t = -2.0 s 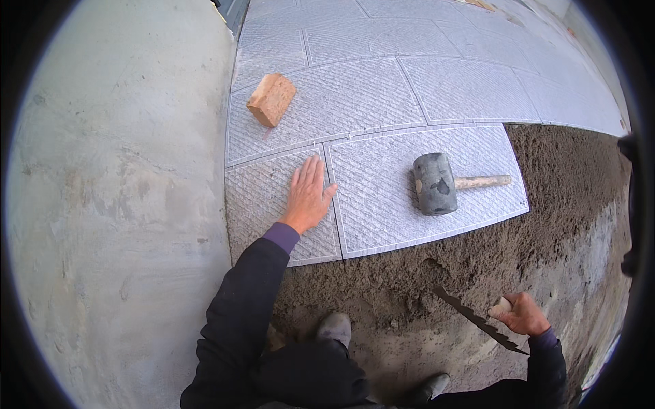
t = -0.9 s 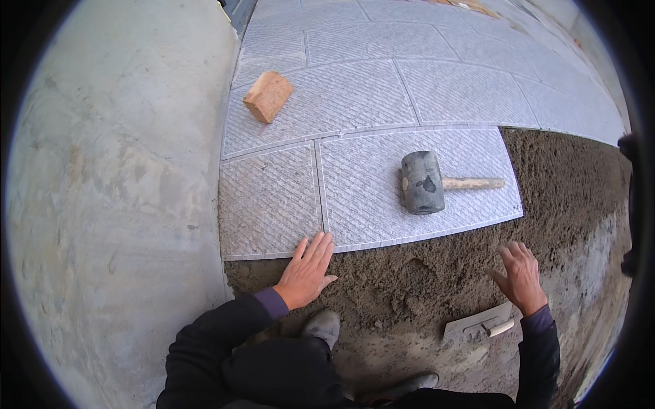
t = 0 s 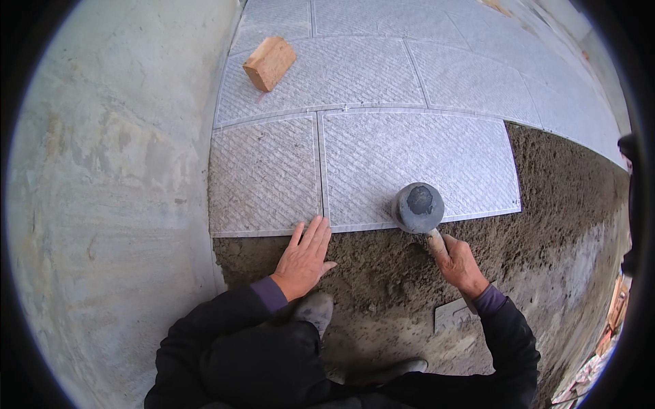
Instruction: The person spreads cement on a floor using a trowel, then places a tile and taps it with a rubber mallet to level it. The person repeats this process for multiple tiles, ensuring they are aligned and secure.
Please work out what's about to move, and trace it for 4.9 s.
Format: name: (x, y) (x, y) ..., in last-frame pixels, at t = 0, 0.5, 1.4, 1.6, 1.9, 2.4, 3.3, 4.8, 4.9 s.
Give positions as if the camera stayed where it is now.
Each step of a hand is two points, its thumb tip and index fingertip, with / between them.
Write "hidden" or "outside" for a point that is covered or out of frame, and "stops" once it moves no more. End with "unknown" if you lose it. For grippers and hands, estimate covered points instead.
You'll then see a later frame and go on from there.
rubber mallet with wooden handle: (422, 214) (428, 217) (414, 228) (423, 221) (422, 216) (423, 221) (409, 259) (460, 321) (460, 321)
right hand: (433, 241)/(443, 254) (434, 240)/(442, 255) (426, 251)/(438, 261) (429, 246)/(439, 259) (427, 244)/(434, 258) (429, 244)/(434, 264) (421, 280)/(438, 287) (466, 349)/(485, 347) (466, 349)/(485, 347)

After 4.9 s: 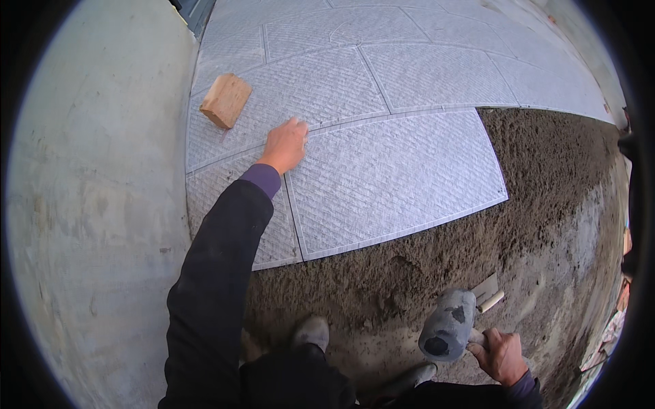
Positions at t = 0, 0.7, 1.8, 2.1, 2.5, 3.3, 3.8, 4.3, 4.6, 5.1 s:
rubber mallet with wooden handle: (454, 327) (444, 337) (445, 341) (444, 336) (467, 309) (500, 319) (508, 320) (508, 311) (504, 298) (495, 302)
left hand: (306, 138)/(303, 135) (294, 247)/(292, 244) (300, 255)/(300, 244) (323, 236)/(318, 227) (390, 181)/(388, 170) (423, 112)/(409, 113) (425, 109)/(416, 105) (383, 97)/(377, 103) (268, 155)/(263, 156) (265, 161)/(264, 158)
right hand: (468, 352)/(488, 346) (462, 364)/(486, 354) (464, 366)/(488, 358) (463, 357)/(488, 351) (484, 333)/(507, 330) (503, 338)/(499, 348) (510, 336)/(502, 346) (510, 327)/(501, 341) (503, 323)/(506, 320) (497, 337)/(498, 328)

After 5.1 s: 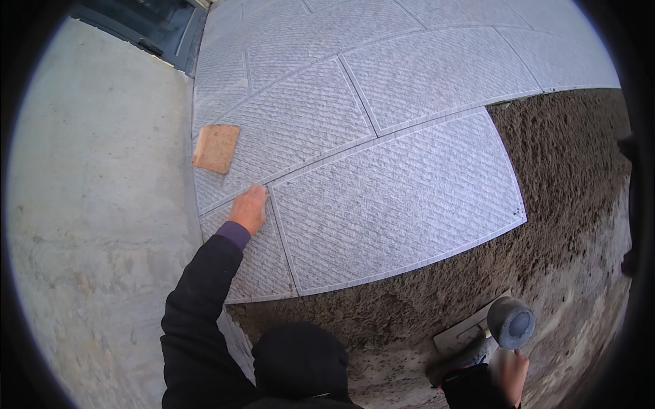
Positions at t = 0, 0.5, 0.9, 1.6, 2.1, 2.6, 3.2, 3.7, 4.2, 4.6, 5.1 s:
rubber mallet with wooden handle: (510, 325) (516, 315) (502, 286) (536, 198) (514, 155) (506, 177) (507, 179) (482, 151) (421, 105) stops
left hand: (264, 198)/(263, 196) (265, 203)/(268, 201) (287, 204)/(280, 179) (462, 149)/(442, 119) (460, 153)/(441, 121) (464, 151)/(443, 120) (381, 180)/(357, 152) (379, 185)/(355, 156) (357, 159)/(342, 137) (322, 81)/(313, 80) (318, 67)/(311, 69)
right hand: (504, 364)/(508, 354) (512, 338)/(514, 343) (503, 309)/(508, 315) (534, 229)/(530, 250) (516, 182)/(516, 202) (510, 203)/(510, 222) (506, 205)/(499, 228) (495, 202)/(503, 213) (445, 148)/(461, 151) (429, 155)/(445, 156) (428, 156)/(444, 160)

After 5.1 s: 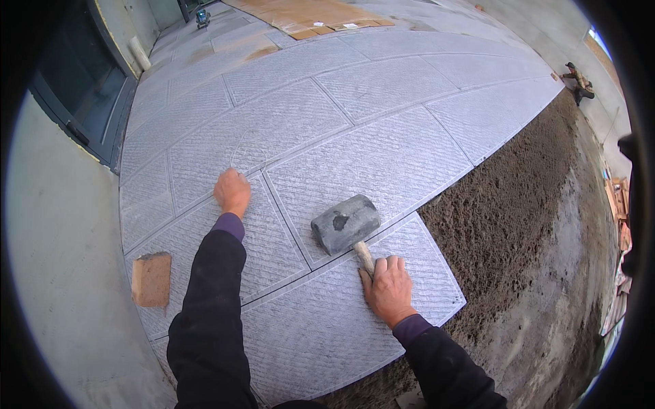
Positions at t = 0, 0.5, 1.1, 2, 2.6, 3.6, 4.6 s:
rubber mallet with wooden handle: (350, 232) (350, 231) (351, 230) (354, 227) (354, 227) (357, 244) (361, 237)
left hand: (241, 175)/(235, 178) (249, 156)/(247, 162) (266, 318)/(269, 319) (249, 404)/(253, 402) (251, 394)/(252, 393) (299, 353)/(297, 352) (372, 209)/(365, 213)
right hand: (363, 273)/(379, 273) (363, 273)/(378, 272) (364, 267)/(381, 265) (404, 228)/(412, 226) (391, 245)/(402, 241) (388, 325)/(401, 316) (455, 335)/(447, 336)

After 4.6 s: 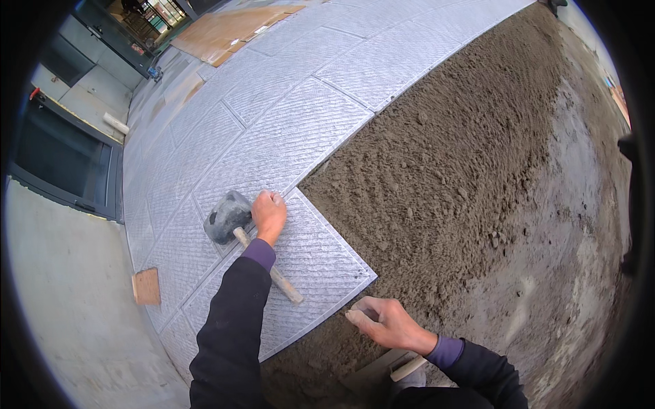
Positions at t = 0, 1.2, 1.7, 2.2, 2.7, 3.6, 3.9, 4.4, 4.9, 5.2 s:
left hand: (277, 195)/(274, 200) (282, 199)/(276, 197) (275, 197)/(276, 200) (277, 195)/(279, 204) (279, 192)/(279, 199) (287, 200)/(282, 194) (355, 347)/(364, 314) outside outside outside
right hand: (350, 317)/(354, 317) (357, 309)/(356, 310) (345, 269)/(351, 265) (328, 239)/(337, 236) (334, 242)/(336, 237) (334, 243)/(342, 241) (351, 334)/(346, 316) (332, 363)/(349, 353) outside outside

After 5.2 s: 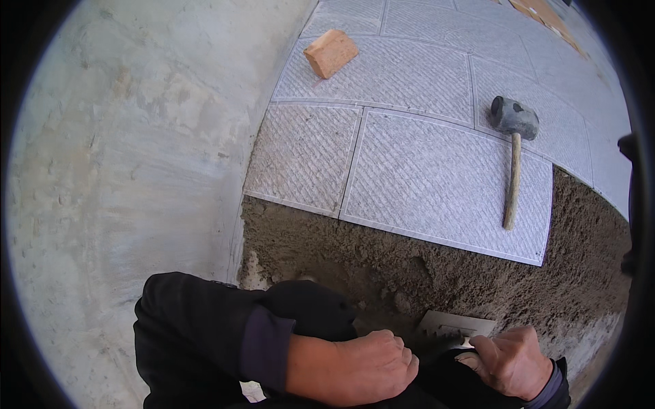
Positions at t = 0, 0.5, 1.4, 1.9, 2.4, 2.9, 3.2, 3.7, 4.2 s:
rubber mallet with wooden handle: (515, 130) (515, 130) (516, 130) (525, 138) (606, 252) (598, 262) (605, 262) (465, 180) (441, 175)
left hand: (389, 380)/(398, 368) (350, 243)/(325, 248) (343, 222)/(318, 218) (328, 217)/(305, 210) (310, 213)/(290, 209) (307, 212)/(291, 211) (307, 212)/(292, 212) (357, 312)/(374, 296) (340, 308)/(355, 286)
right hand: (460, 362)/(482, 347) (466, 360)/(478, 341) (494, 168)/(512, 169) (518, 153)/(516, 165) (603, 235)/(596, 249) (595, 244)/(587, 253) (601, 240)/(593, 248) (466, 200)/(469, 192) (443, 216)/(453, 192)

